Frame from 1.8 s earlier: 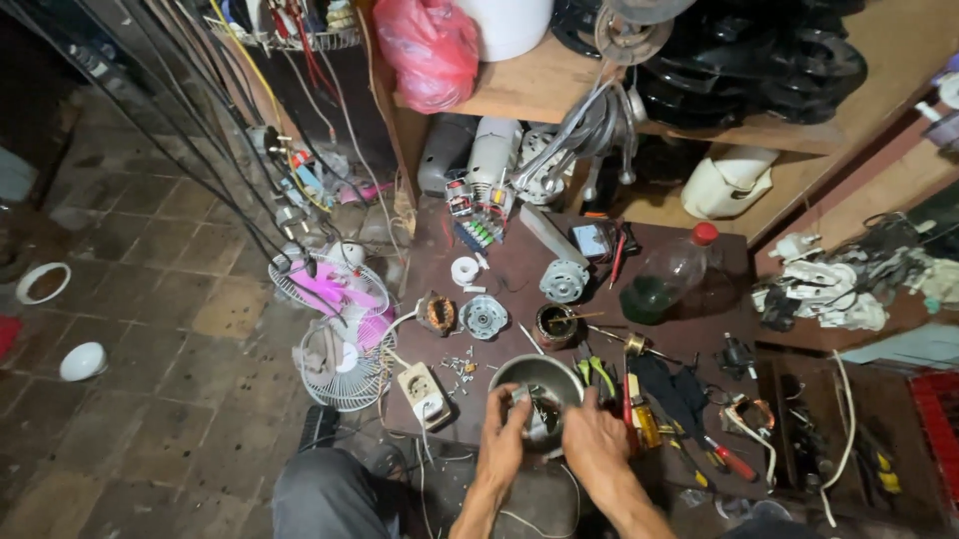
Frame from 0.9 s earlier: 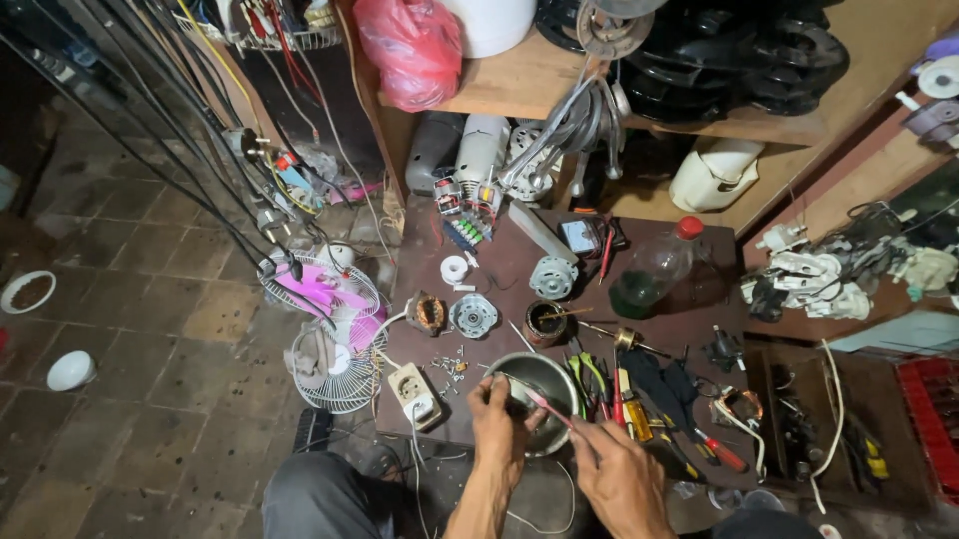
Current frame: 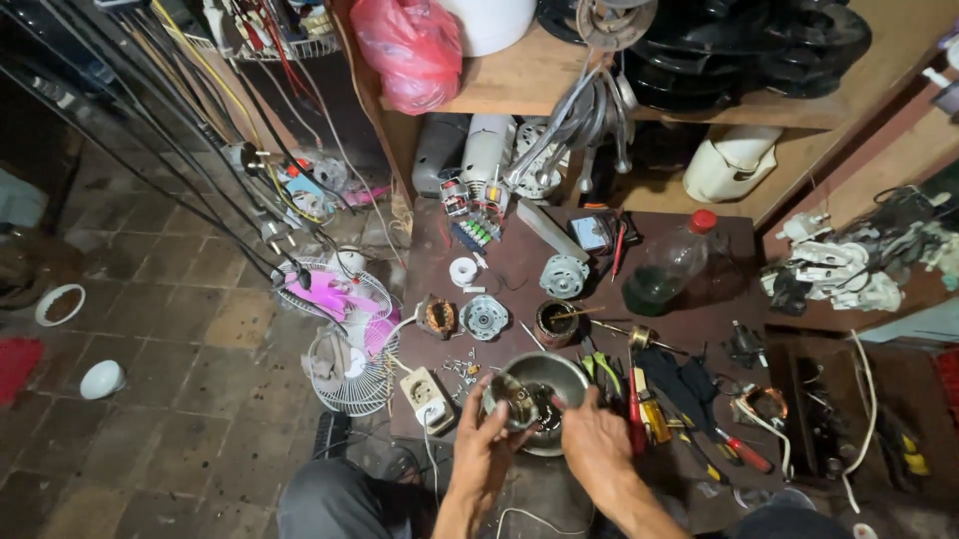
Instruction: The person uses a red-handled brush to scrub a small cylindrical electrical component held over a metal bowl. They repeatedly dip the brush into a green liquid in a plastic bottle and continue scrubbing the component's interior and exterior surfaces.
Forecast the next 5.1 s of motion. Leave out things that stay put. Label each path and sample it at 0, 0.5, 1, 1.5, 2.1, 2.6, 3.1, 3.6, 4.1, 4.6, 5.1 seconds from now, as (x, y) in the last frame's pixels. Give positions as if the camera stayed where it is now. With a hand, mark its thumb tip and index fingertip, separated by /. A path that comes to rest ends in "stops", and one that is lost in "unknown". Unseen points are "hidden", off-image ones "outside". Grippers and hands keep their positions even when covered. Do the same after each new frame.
round metal motor end cap: (509, 401) (523, 405) (521, 397) (517, 401) (526, 392) (523, 393) (524, 394) (526, 391) (525, 403) stops
left hand: (507, 407)/(495, 373) (533, 428)/(513, 377) (536, 416)/(508, 373) (526, 413)/(508, 375) (533, 395)/(520, 362) (531, 388)/(522, 365) (528, 382)/(520, 364) (535, 385)/(523, 364) (530, 412)/(522, 370) (534, 412)/(520, 372) (527, 415)/(511, 377)
right hand: (574, 421)/(569, 409) (574, 435)/(565, 411) (566, 446)/(562, 420) (571, 446)/(565, 434) (577, 436)/(565, 421) (570, 447)/(560, 413) (571, 449)/(563, 444) (574, 438)/(566, 425) (575, 428)/(584, 431) (563, 450)/(560, 418) (575, 448)/(559, 434)

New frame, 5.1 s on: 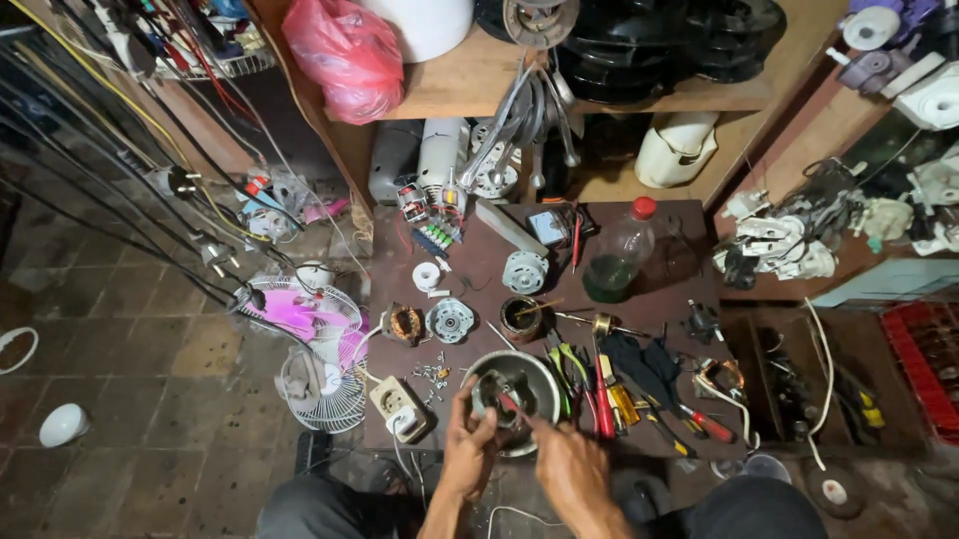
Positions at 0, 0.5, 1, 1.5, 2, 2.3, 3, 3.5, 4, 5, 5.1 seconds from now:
red-handled brush: (514, 406) (514, 394) (521, 386) (528, 399) (520, 388) (527, 388) (511, 387) (528, 397) (530, 412) (523, 397) (520, 395)
left hand: (496, 413)/(480, 376) (488, 399)/(484, 373) (487, 385)/(487, 367) (493, 384)/(495, 366) (502, 406)/(494, 378) (507, 416)/(498, 386) (498, 404)/(496, 377) (497, 409)/(488, 373) (507, 414)/(495, 370) (459, 389)/(464, 366) (457, 391)/(469, 375)
right hand: (547, 440)/(531, 428) (549, 423)/(535, 406) (555, 403)/(533, 381) (560, 420)/(534, 396) (541, 416)/(526, 401) (547, 417)/(530, 413) (535, 418)/(527, 397) (556, 416)/(548, 399) (546, 430)/(535, 420) (552, 422)/(545, 404) (551, 422)/(544, 401)

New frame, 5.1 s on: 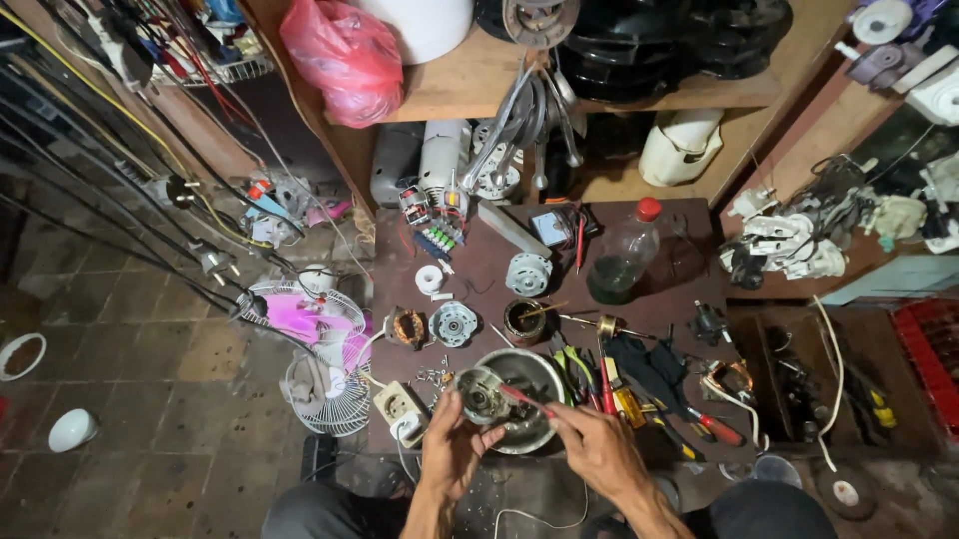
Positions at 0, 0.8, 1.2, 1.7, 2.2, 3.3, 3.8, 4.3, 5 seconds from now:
round metal motor end cap: (481, 394) (484, 397) (483, 398) (477, 386) (465, 388) (477, 393) (480, 398) (487, 393) (497, 408)
red-handled brush: (524, 398) (530, 403) (544, 403) (564, 402) stops
red-handled screwdriver: (712, 425) (712, 425) (712, 425) (712, 425) (712, 425) (697, 413) (706, 414) (634, 412) (523, 409)
black cloth: (647, 365) (647, 365) (647, 365) (647, 365) (637, 354) (612, 364) stops
left hand: (461, 395)/(472, 379) (469, 401)/(475, 377) (466, 399)/(469, 374) (463, 395)/(467, 360) (453, 398)/(453, 360) (468, 407)/(464, 365) (476, 422)/(474, 365) (492, 418)/(481, 370) (516, 443)/(488, 387)
right hand: (556, 425)/(549, 404) (560, 424)/(553, 410) (556, 413)/(532, 382) (628, 400)/(624, 390) (615, 382)/(618, 372) (721, 441)/(708, 422) (709, 441)/(716, 434) (645, 417)/(656, 416) (529, 421)/(526, 394)

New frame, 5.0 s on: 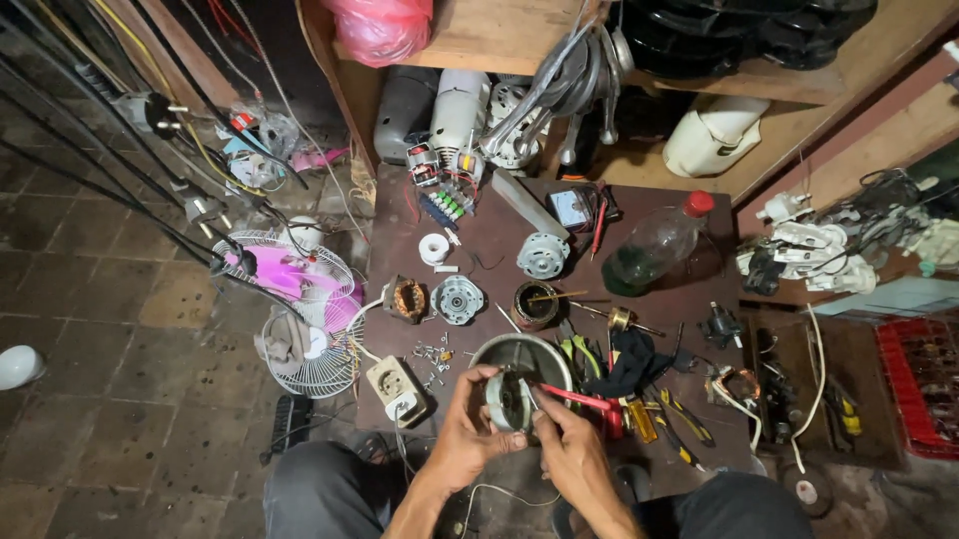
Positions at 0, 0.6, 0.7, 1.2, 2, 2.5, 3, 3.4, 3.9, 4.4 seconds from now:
round metal motor end cap: (508, 400) (507, 395) (504, 392) (501, 392) (510, 399) (500, 391) (487, 384) (488, 390) stops
red-handled screwdriver: (532, 401) (529, 398) (526, 396) (527, 394) (529, 392) (544, 398) (583, 437) (566, 503) (531, 497) hidden
left hand: (527, 440)/(499, 376) (522, 430)/(499, 371) (519, 427)/(496, 369) (514, 423)/(490, 372) (518, 433)/(504, 373) (501, 422)/(496, 362) (484, 419)/(478, 355) stops
right hand: (537, 414)/(533, 384) (536, 416)/(526, 388) (534, 415)/(524, 387) (535, 416)/(528, 391) (541, 416)/(530, 391) (554, 412)/(537, 391) (580, 457)/(588, 462) (538, 502)/(579, 485) (509, 507)/(547, 497) (523, 447)/(511, 498)

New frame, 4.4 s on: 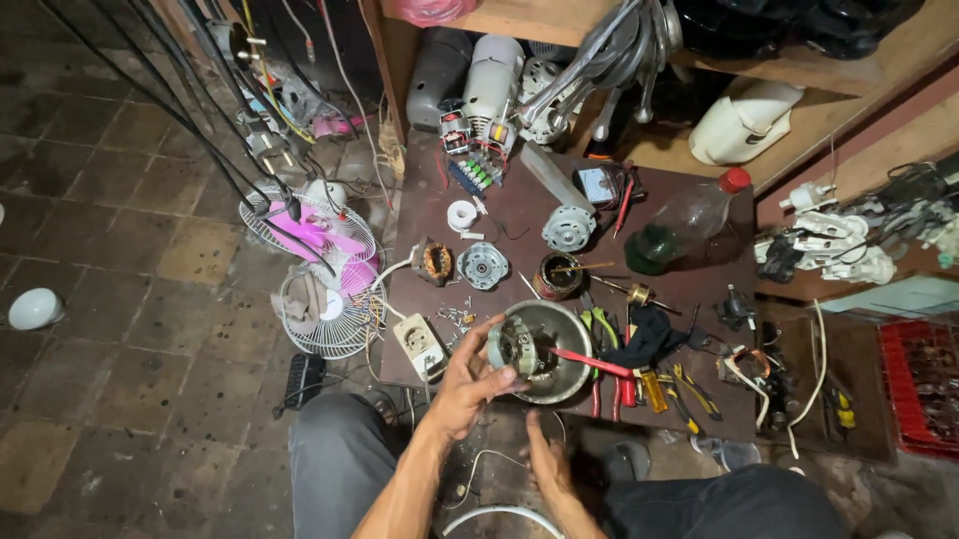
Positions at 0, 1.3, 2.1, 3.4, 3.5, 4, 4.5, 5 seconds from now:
round metal motor end cap: (512, 347) (513, 342) (527, 334) (544, 334) (546, 333) (532, 331) (545, 342) (536, 332)
red-handled brush: (592, 362) hidden (556, 343) (561, 364) (558, 365) (562, 364) (567, 359) (564, 341)
left hand: (514, 373)/(504, 320) (509, 372)/(503, 313) (518, 353)/(512, 304) (541, 359)/(540, 314) (540, 359)/(542, 314) (532, 344)/(526, 306) (546, 349)/(551, 322) (544, 325)/(536, 310)
right hand: (537, 409)/(522, 457) (566, 372)/(560, 347) (585, 372)/(572, 357) (587, 368)/(574, 370) (582, 370)/(569, 372) (585, 369)/(576, 369) (589, 358)/(578, 358) (611, 354)/(585, 351)

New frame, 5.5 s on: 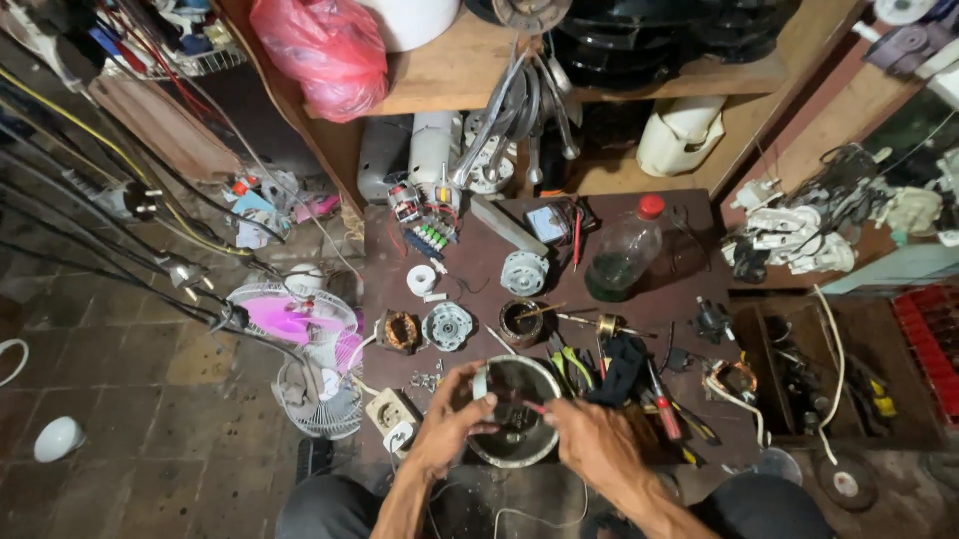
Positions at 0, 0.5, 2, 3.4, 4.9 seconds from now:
round metal motor end cap: (487, 392) (482, 395) (498, 405) (466, 403) (508, 399)
red-handled brush: (535, 407) (531, 388) (528, 424) (568, 420) (568, 420)
plastic bottle with red cap: (625, 250) (625, 250) (625, 250) (623, 255) (650, 331)
left hand: (494, 403)/(487, 366) (484, 424)/(468, 374) (511, 448)/(500, 387) (436, 397)/(471, 386) (500, 395)/(501, 369)
right hand: (563, 426)/(548, 415) (562, 407)/(556, 410) (558, 422)/(548, 422) (591, 274)/(637, 244) (649, 355)/(578, 329)

